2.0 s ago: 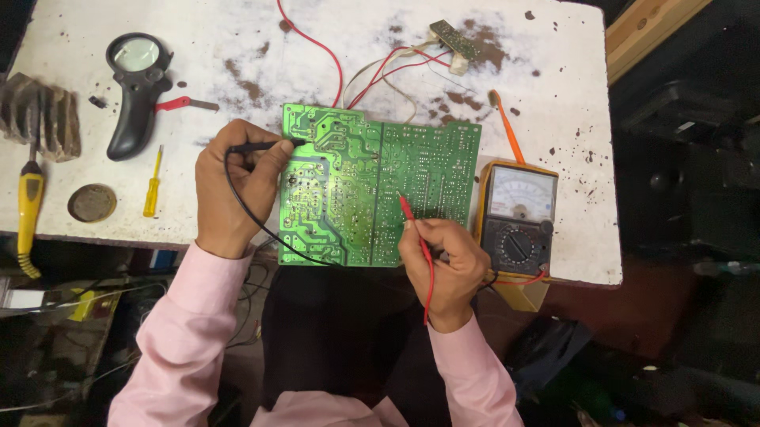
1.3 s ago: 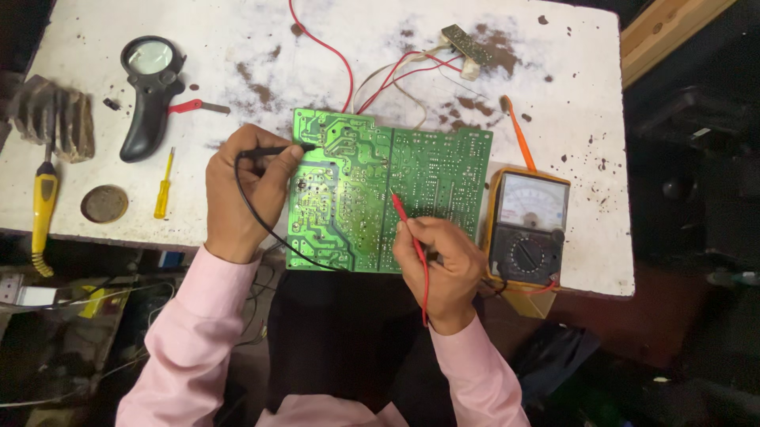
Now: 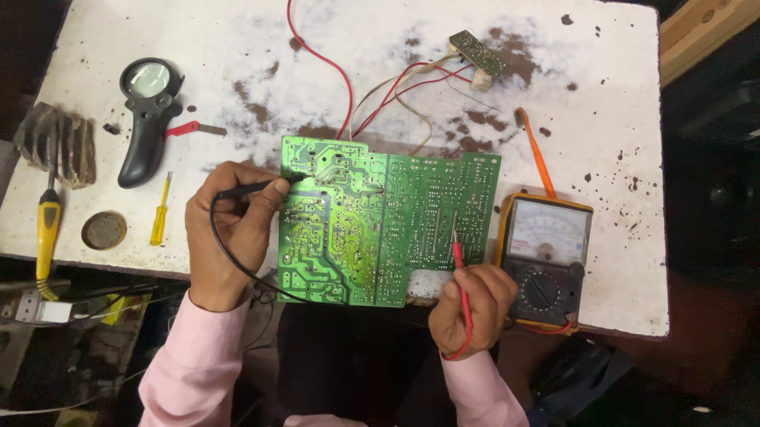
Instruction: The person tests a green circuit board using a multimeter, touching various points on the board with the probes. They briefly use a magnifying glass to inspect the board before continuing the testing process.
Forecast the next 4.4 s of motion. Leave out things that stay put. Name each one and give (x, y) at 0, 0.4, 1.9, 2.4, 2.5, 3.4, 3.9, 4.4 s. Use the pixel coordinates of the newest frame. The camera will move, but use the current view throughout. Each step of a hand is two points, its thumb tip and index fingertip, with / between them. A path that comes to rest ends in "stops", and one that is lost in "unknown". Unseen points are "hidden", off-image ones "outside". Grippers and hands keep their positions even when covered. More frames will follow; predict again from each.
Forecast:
black multimeter probe: (254, 187) (257, 185) (272, 189) (396, 309) (432, 344) (658, 278) (655, 285) (645, 278)
red multimeter probe: (461, 270) (456, 271) (464, 270) (463, 348) (501, 341) (620, 316) (694, 301) (688, 300)
black magnifying glass: (148, 119) (148, 119) (148, 119) (148, 119) (148, 119) (167, 131) (394, 263) (408, 269)
left hand: (283, 185)/(278, 186) (285, 185)/(277, 186) (293, 187)/(281, 189) (423, 394)/(426, 368) (405, 367)/(397, 352) (193, 181)/(162, 129) (389, 300)/(361, 295) (408, 300)/(385, 286)
right hand: (452, 278)/(461, 270) (447, 281)/(457, 269) (451, 280)/(462, 272) (447, 376)/(449, 356) (479, 351)/(480, 333) (693, 296)/(683, 281) (687, 310)/(669, 293) (681, 303)/(659, 282)

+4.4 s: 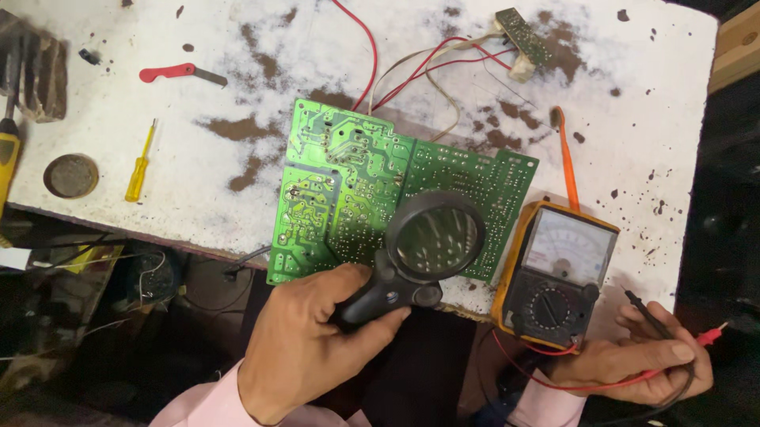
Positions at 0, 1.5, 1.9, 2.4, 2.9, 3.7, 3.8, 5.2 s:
black multimeter probe: (650, 317) (646, 315) (647, 315) (647, 315) (647, 317) (646, 317) (646, 317) outside
red multimeter probe: (691, 348) (689, 344) (691, 345) (691, 346) (691, 345) (689, 345) (688, 345) outside
black magnifying glass: (404, 276) (402, 286) (403, 288) (403, 288) (403, 290) (406, 286) (406, 286) (199, 149)
left hand: (400, 315)/(376, 294) (394, 324)/(372, 300) (395, 324)/(373, 301) (394, 325)/(372, 302) (396, 327)/(374, 306) (398, 323)/(377, 300) (397, 323)/(375, 299) (197, 178)/(163, 165)
right hand: (685, 351)/(662, 322) (684, 351)/(672, 326) (686, 350)/(666, 327) (690, 351)/(662, 323) (688, 351)/(668, 327) (688, 349)/(673, 326) (686, 349)/(673, 327) outside/(546, 408)

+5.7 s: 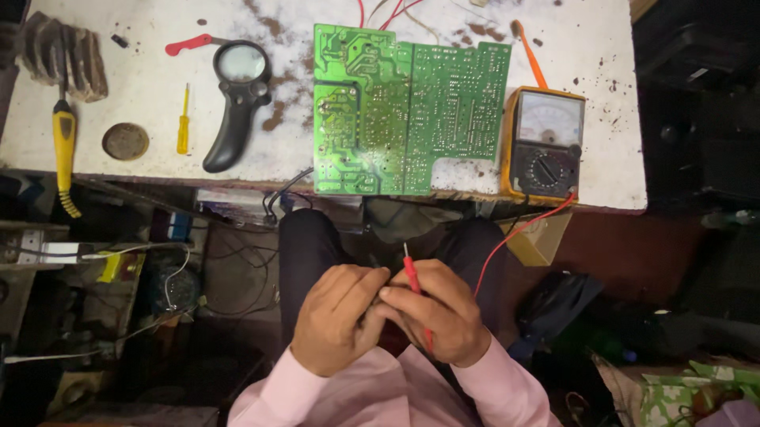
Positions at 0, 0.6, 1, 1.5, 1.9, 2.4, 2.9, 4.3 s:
black multimeter probe: (378, 297) (282, 189) (299, 148) (308, 91) (313, 60) (320, 54) stops
red multimeter probe: (416, 288) (496, 217) (471, 212) (493, 206) (491, 203) (488, 201) (472, 196) (435, 161)
left hand: (388, 301)/(383, 270) (287, 192)/(284, 184) (305, 151)/(303, 144) (312, 97)/(306, 82) (317, 60)/(314, 48) (325, 56)/(324, 45) (325, 53)/(322, 47) (325, 53)/(322, 52)
right hand: (374, 306)/(387, 288) (493, 220)/(502, 206) (467, 215)/(473, 202) (488, 208)/(499, 197) (488, 207)/(496, 196) (485, 204)/(493, 193) (466, 200)/(477, 190) (429, 156)/(436, 156)

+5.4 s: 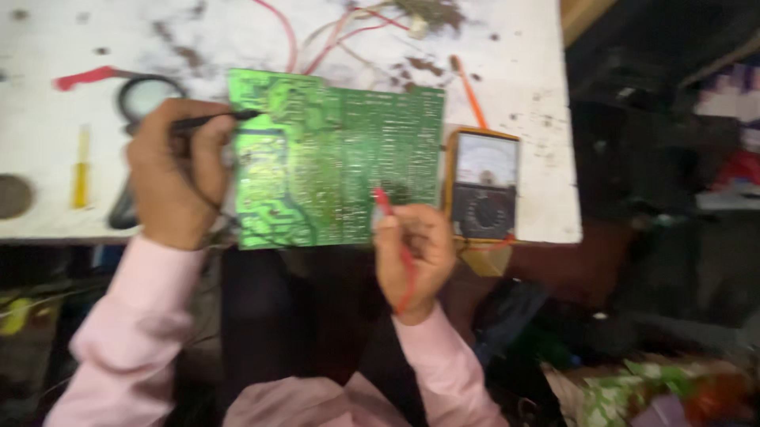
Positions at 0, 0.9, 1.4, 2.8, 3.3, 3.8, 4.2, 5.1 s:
red multimeter probe: (391, 221) (339, 217) (336, 216) (333, 215) (334, 217) (338, 220) (342, 219) (341, 225)
right hand: (391, 218)/(401, 210) (336, 214)/(346, 215) (332, 212)/(340, 212) (328, 217)/(339, 220) (329, 218)/(341, 223) (334, 217)/(340, 217) (337, 220)/(347, 217) (338, 224)/(347, 225)

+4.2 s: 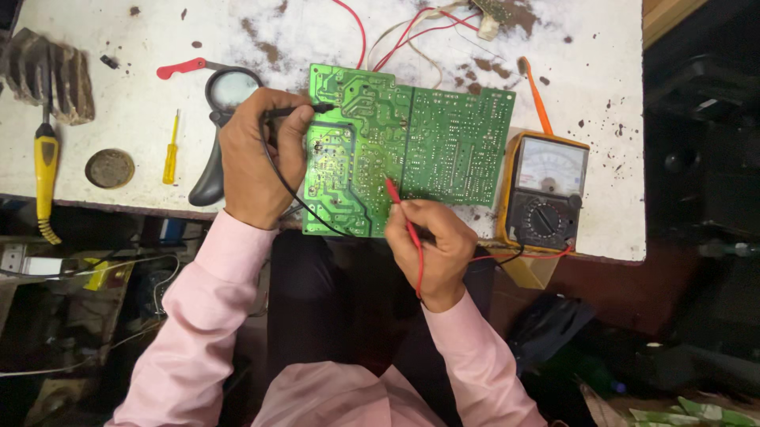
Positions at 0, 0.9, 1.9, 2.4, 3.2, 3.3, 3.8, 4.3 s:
red multimeter probe: (401, 209) (400, 215) (399, 212) (400, 212) (394, 233) stops
right hand: (396, 209)/(407, 207) (397, 213)/(407, 215) (396, 210)/(405, 213) (398, 210)/(406, 213) (393, 233)/(404, 235) stops

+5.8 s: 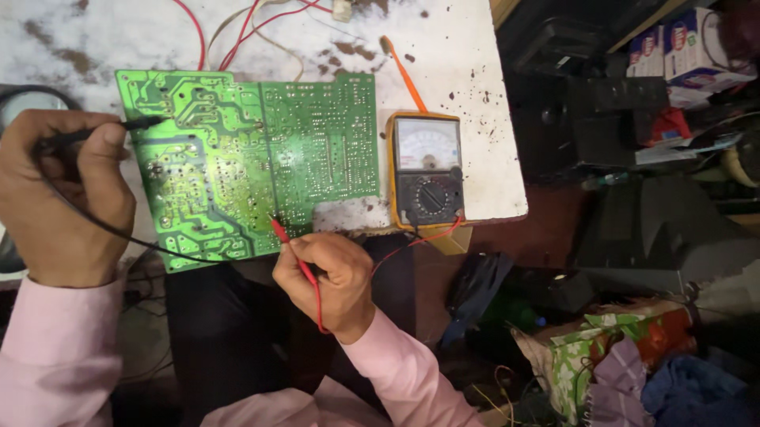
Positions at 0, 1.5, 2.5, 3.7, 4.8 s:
left hand: (108, 130)/(100, 136) (116, 122)/(111, 130) (120, 121)/(113, 128) (121, 121)/(117, 134) (123, 127)/(115, 136)

